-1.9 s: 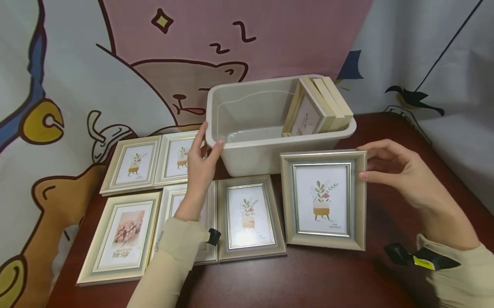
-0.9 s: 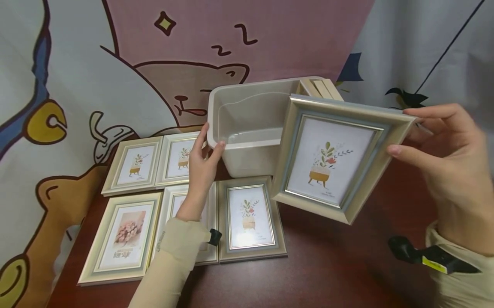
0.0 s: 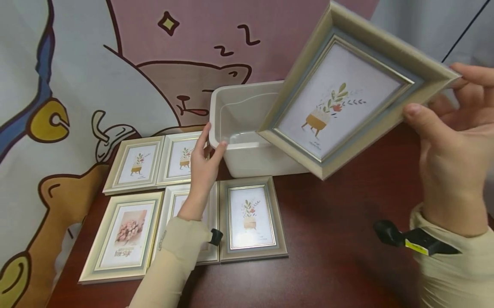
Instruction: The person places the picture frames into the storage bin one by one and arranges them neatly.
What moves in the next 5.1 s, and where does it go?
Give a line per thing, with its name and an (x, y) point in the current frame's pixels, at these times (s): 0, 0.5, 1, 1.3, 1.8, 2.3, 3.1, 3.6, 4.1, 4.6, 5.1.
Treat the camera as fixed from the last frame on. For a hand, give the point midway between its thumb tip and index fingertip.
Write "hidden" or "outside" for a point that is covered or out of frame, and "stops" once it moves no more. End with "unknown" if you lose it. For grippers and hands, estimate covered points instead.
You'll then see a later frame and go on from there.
gray-edged champagne picture frame with plant print: (343, 101) (340, 63) (308, 83) (293, 106) (291, 115) (294, 117) stops
right hand: (432, 87) (426, 68) (358, 88) (322, 107) (308, 117) (319, 117) (324, 121) (326, 130) (322, 142) (309, 158) (296, 166)

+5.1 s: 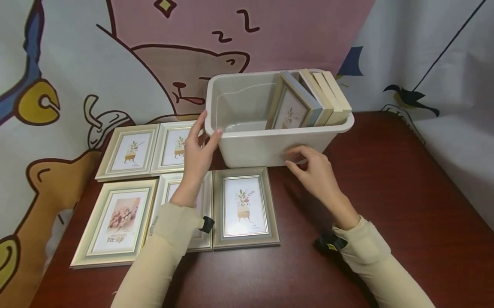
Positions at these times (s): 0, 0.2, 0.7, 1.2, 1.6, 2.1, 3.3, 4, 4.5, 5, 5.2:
gray-edged champagne picture frame with plant print: (244, 207) (244, 207) (244, 206) (248, 210) (254, 210) (269, 201) (302, 122) (298, 66) (277, 100) (284, 105) (283, 105)
right hand: (293, 158) (286, 161) (271, 174) (275, 181) (283, 177) (301, 165) (371, 103) (355, 73) (296, 105) (305, 103) (305, 103)

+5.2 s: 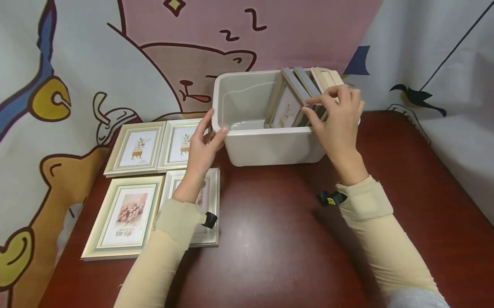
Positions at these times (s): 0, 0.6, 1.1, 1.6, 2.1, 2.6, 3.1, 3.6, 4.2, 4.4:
white picture frame with pink bouquet print: (190, 207) (190, 207) (190, 207) (202, 213) (206, 215) (209, 215) (206, 206) (201, 156) (229, 74) hidden
left hand: (224, 118) (205, 140) (171, 162) (178, 180) (188, 186) (187, 181) (176, 167) (142, 120) (162, 32) unknown
right hand: (312, 102) (349, 107) (352, 107) stops

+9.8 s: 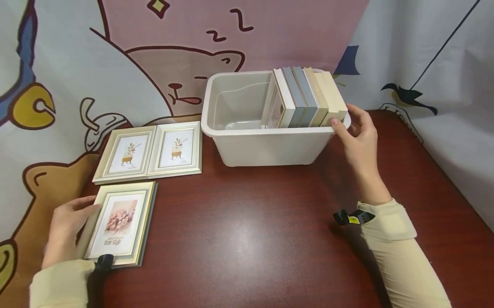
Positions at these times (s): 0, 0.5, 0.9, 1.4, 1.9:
blue-edged cream picture frame with pink bouquet print: (118, 224) (106, 227) (84, 222) (17, 190) hidden
left hand: (99, 201) (89, 199) (68, 188) (55, 135) unknown

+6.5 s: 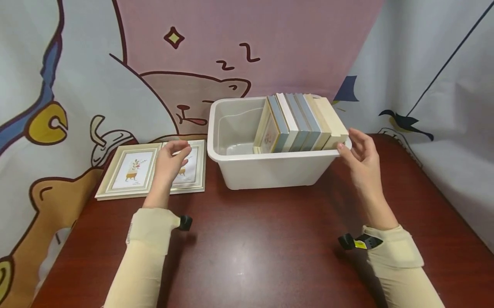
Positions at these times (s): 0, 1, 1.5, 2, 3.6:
white picture frame with plant print: (182, 167) (181, 167) (184, 158) (165, 134) (265, 126)
left hand: (194, 145) (208, 174) (193, 157) (167, 139) (269, 139)

